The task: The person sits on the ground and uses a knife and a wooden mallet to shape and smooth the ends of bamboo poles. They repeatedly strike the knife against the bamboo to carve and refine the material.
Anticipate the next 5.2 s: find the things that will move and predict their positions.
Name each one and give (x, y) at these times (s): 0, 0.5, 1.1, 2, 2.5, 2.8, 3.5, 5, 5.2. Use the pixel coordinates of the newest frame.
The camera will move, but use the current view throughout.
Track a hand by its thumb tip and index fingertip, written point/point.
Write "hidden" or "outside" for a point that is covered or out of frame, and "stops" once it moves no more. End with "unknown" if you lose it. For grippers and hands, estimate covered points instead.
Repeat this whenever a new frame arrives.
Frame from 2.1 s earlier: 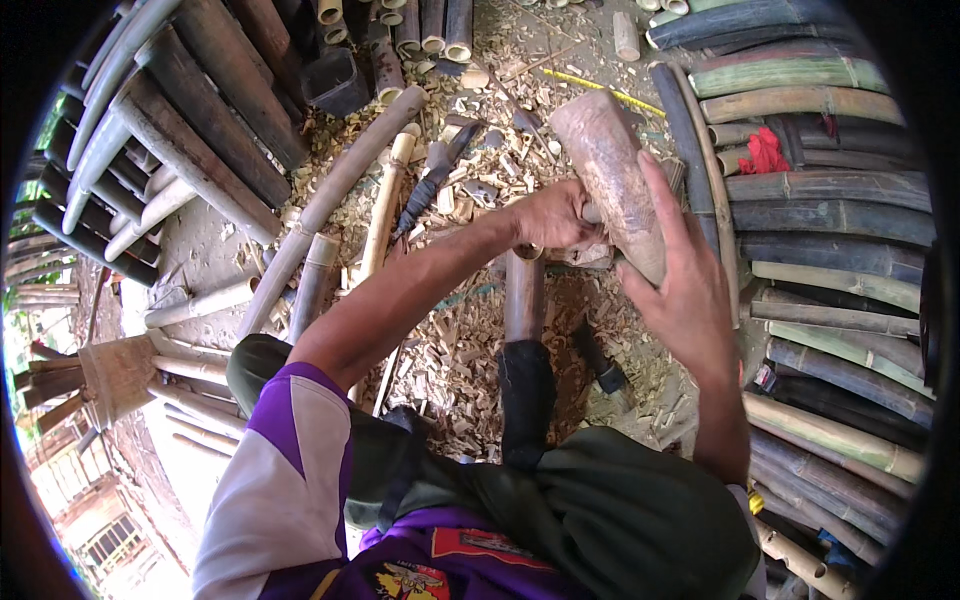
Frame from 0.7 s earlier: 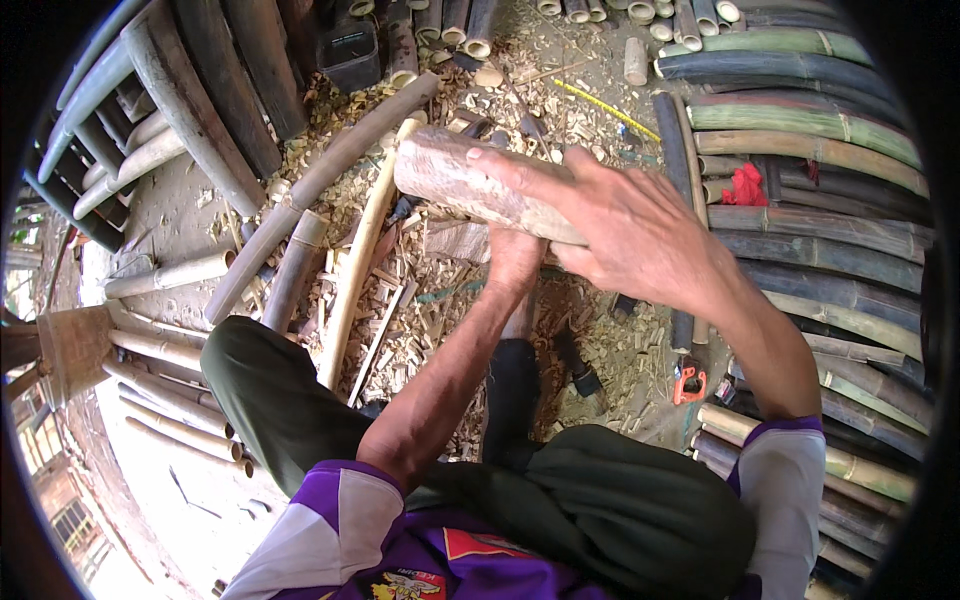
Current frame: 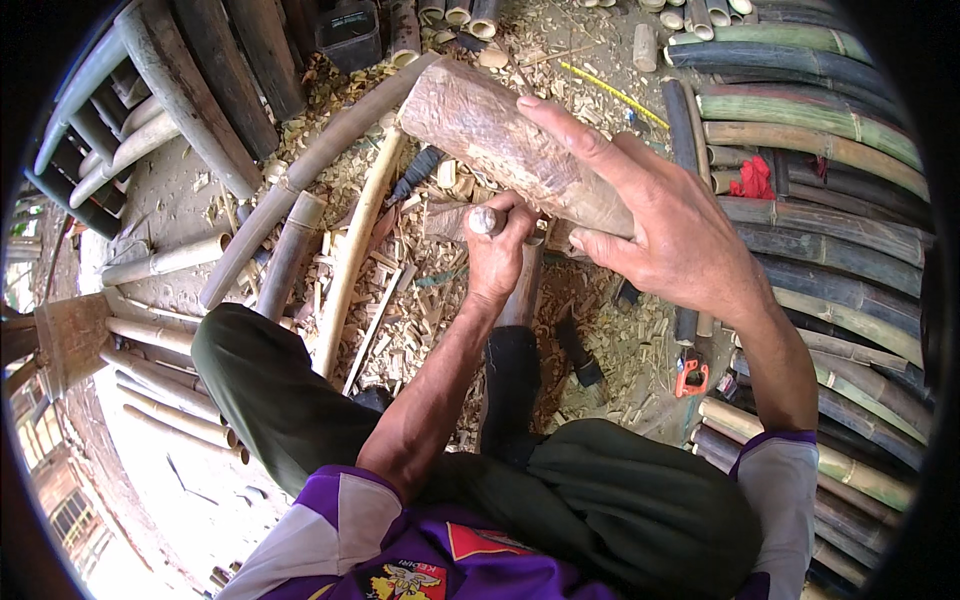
thick wooden mallet: (518, 153) (501, 183) (587, 177) (549, 327) stops
chisel with round handle: (490, 228) (503, 212) (516, 194) (451, 300) stops
long grey-brown bamboo pole: (297, 180) (297, 180) (297, 180) (292, 173) (521, 50) (689, 89) (682, 192) (693, 233) (655, 218)
left hand: (528, 212)/(533, 220) (542, 202)/(530, 182) (552, 170)/(554, 176) (309, 187)/(291, 171) (563, 88)/(530, 27) (746, 171)/(731, 69) (675, 262)/(717, 186) (660, 276)/(698, 224) (638, 271)/(684, 159)
right hand: (603, 238)/(543, 117) (590, 242)/(494, 163) (597, 263)/(621, 153) (526, 310)/(537, 282) (477, 303)/(489, 245) (539, 243)/(550, 213) (768, 137)/(751, 105) unknown

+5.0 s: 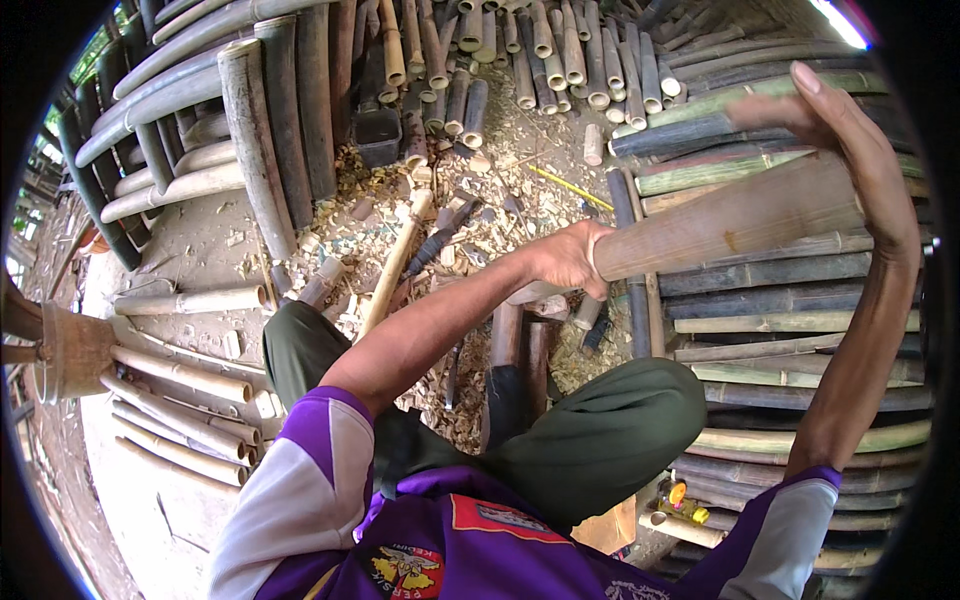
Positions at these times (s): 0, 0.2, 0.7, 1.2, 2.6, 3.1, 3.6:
long grey-brown bamboo pole: (603, 255) (587, 256) (543, 271) (556, 270) (366, 274) (381, 258) (381, 258)
left hand: (603, 300)/(624, 267) (589, 302)/(613, 229) (574, 301)/(570, 278) (577, 299)/(577, 276) (374, 304)/(343, 282) (444, 310)/(452, 279) (450, 307)/(460, 284)

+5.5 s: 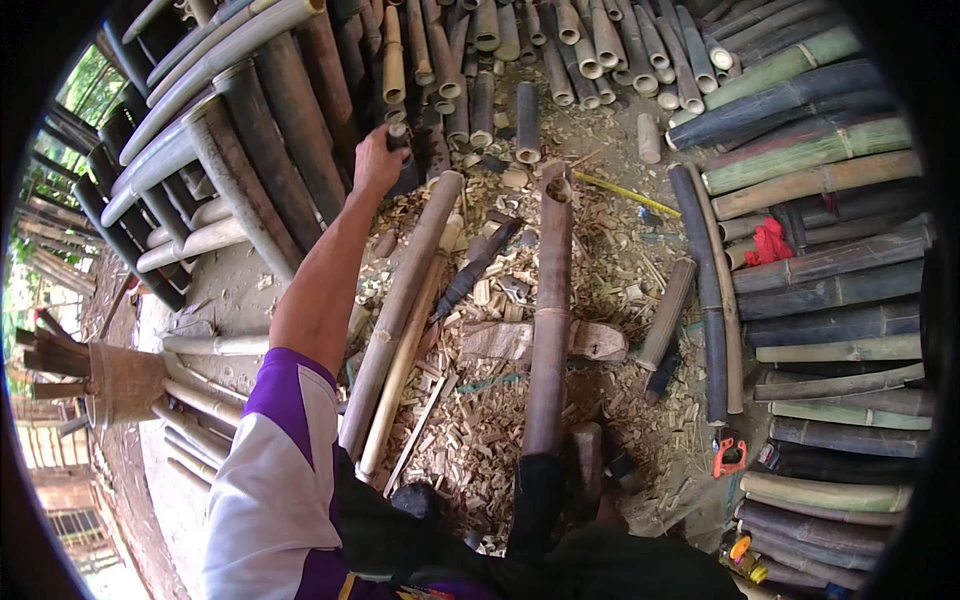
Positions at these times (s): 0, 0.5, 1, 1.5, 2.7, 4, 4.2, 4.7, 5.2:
thick wooden mallet: (586, 462) (586, 462) (586, 462) (586, 456) (718, 100) (742, 279) (746, 283) (634, 170) (757, 248)
chisel with round handle: (396, 150) (539, 182) (588, 255) (583, 258) (571, 258) (591, 273) (595, 279) (601, 261) (603, 277)
left hand: (403, 149)/(394, 126) (571, 167)/(560, 164) (628, 250)/(622, 258) (628, 251)/(619, 265) (610, 245)/(595, 259) (635, 266)/(620, 283) (638, 273)/(620, 288) (643, 247)/(629, 259) (645, 276)/(625, 288)
right hand: (582, 517)/(603, 493) (579, 420)/(608, 392) (576, 505)/(603, 490) (577, 507)/(603, 490) (731, 162)/(733, 92) (712, 352)/(726, 302) (718, 353)/(731, 306) (688, 206)/(707, 177) (735, 323)/(745, 274)

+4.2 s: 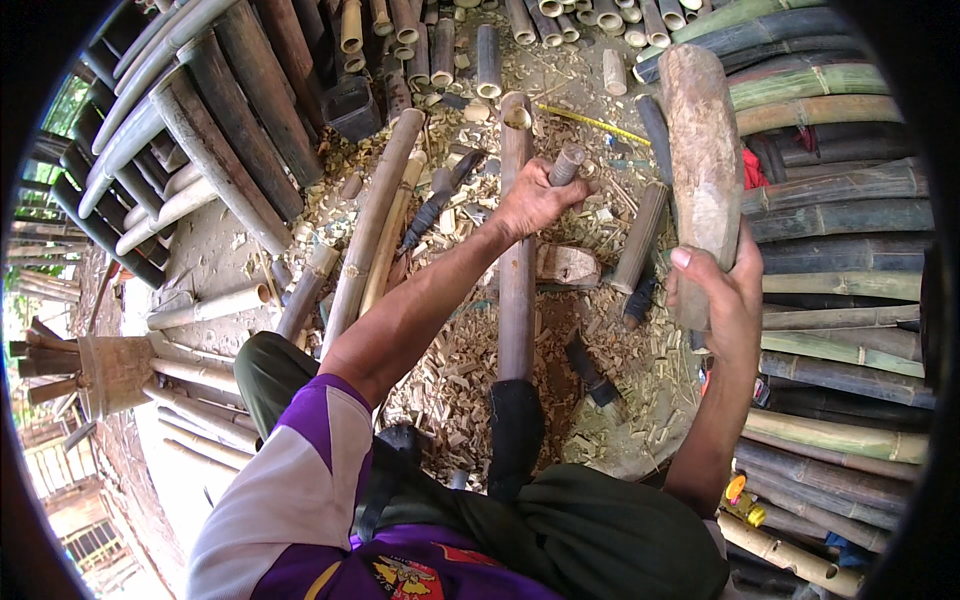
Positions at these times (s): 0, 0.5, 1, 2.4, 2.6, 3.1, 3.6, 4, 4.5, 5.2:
thick wooden mallet: (703, 177) (581, 86) (709, 138) (625, 367) (622, 365) (660, 356) (847, 417) (758, 317) (645, 335) (634, 367)
chisel with round handle: (549, 192) (555, 178) (558, 191) (542, 316) (541, 315) (548, 296) (558, 278) (556, 279) (516, 189) (550, 319)
left hand: (595, 187)/(579, 204) (601, 165)/(589, 179) (604, 191)/(585, 205) (550, 362)/(557, 336) (556, 357)/(557, 335) (576, 324)/(567, 310) (581, 297)/(581, 282) (576, 292)/(577, 278) (558, 196)/(558, 191) (545, 364)/(556, 333)
right hand: (682, 249)/(693, 206) (637, 111)/(657, 87) (693, 209)/(701, 167) (616, 415)/(625, 401) (613, 414)/(623, 397) (637, 414)/(664, 383) (715, 448)/(784, 426) (692, 381)/(702, 347) (606, 379)/(631, 353) (600, 410)/(620, 379)

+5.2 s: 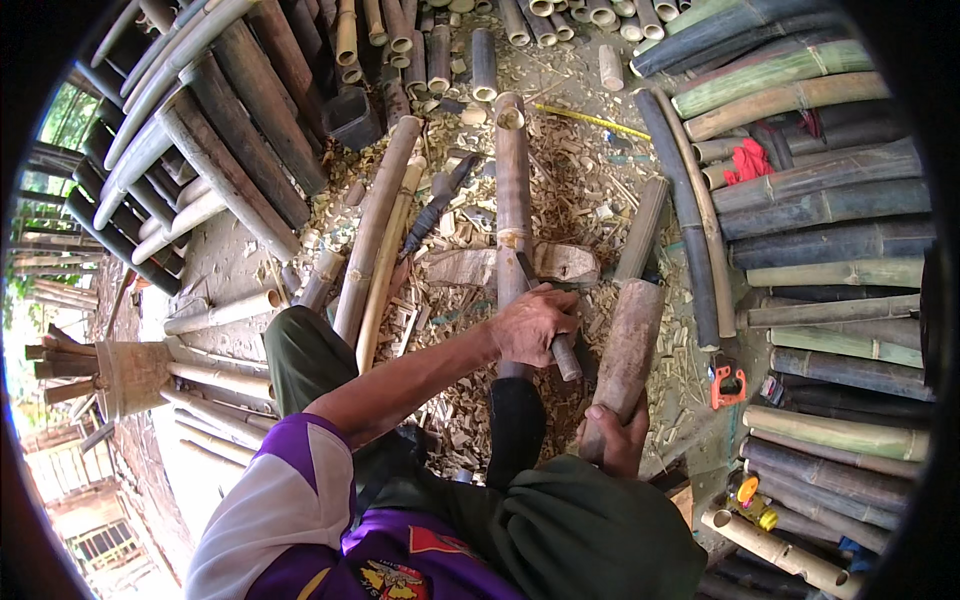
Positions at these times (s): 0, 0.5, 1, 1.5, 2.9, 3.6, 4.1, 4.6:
thick wooden mallet: (624, 364) (743, 392) (614, 314) (682, 366) (705, 328) (861, 303) (758, 164) (699, 279)
chisel with round handle: (547, 318) (566, 282) (551, 289) (561, 324) (540, 191) (553, 211) (544, 210) (521, 184)
left hand: (543, 363)/(555, 331) (582, 311)/(585, 290) (568, 310)/(576, 293) (559, 353)/(574, 331) (588, 185)/(569, 187) (575, 211)/(561, 191) (565, 218)/(576, 207) (578, 175)/(568, 185)
right hand: (597, 409)/(620, 378) (632, 394)/(705, 368) (584, 372)/(648, 344) (641, 403)/(672, 378) (662, 373)/(692, 347) (816, 295)/(823, 268) (713, 236)/(730, 196) (681, 328)/(696, 306)

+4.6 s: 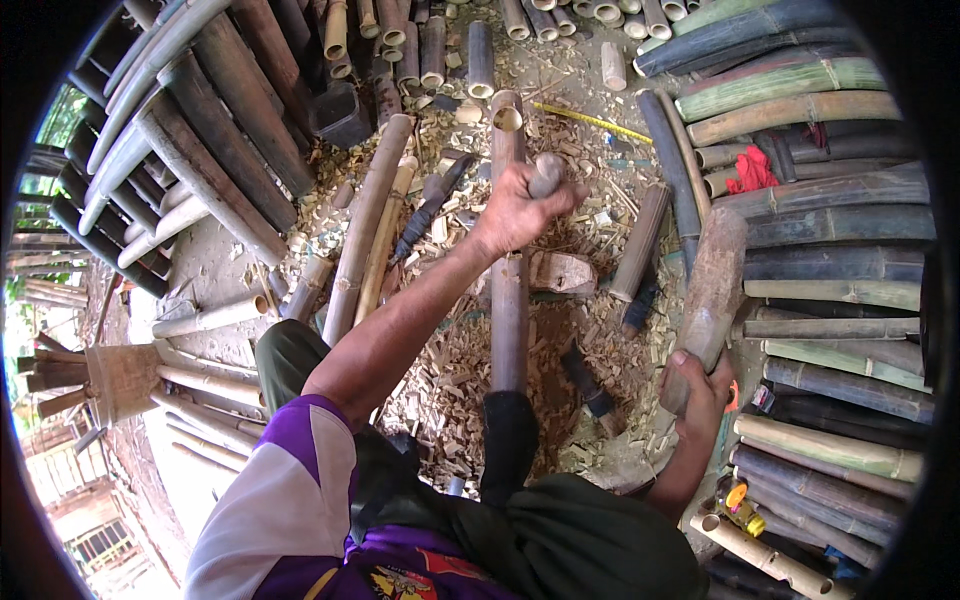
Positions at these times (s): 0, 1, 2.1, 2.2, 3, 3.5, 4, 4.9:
thick wooden mallet: (706, 307) (700, 299) (608, 201) (650, 246) (648, 392) stops
chisel with round handle: (531, 202) (526, 211) (518, 233) (543, 254) (481, 323) (443, 371) stops
brown bamboo pole with carved hole: (509, 300) (509, 300) (509, 300) (509, 300) (509, 300) (504, 304) (511, 263) (511, 261)
left hand: (589, 193)/(578, 201) (577, 201)/(562, 215) (556, 233)/(563, 223) (582, 238)/(578, 237) (492, 344)/(481, 345) (475, 290)/(473, 251) (485, 278)/(484, 248) (421, 229)/(413, 214)
right hand: (683, 353)/(698, 329) (672, 356)/(690, 321) (595, 273)/(621, 236) (619, 298)/(645, 273) (637, 417)/(658, 403) (507, 365)/(539, 361) (513, 323)/(551, 318) (501, 331)/(532, 322)

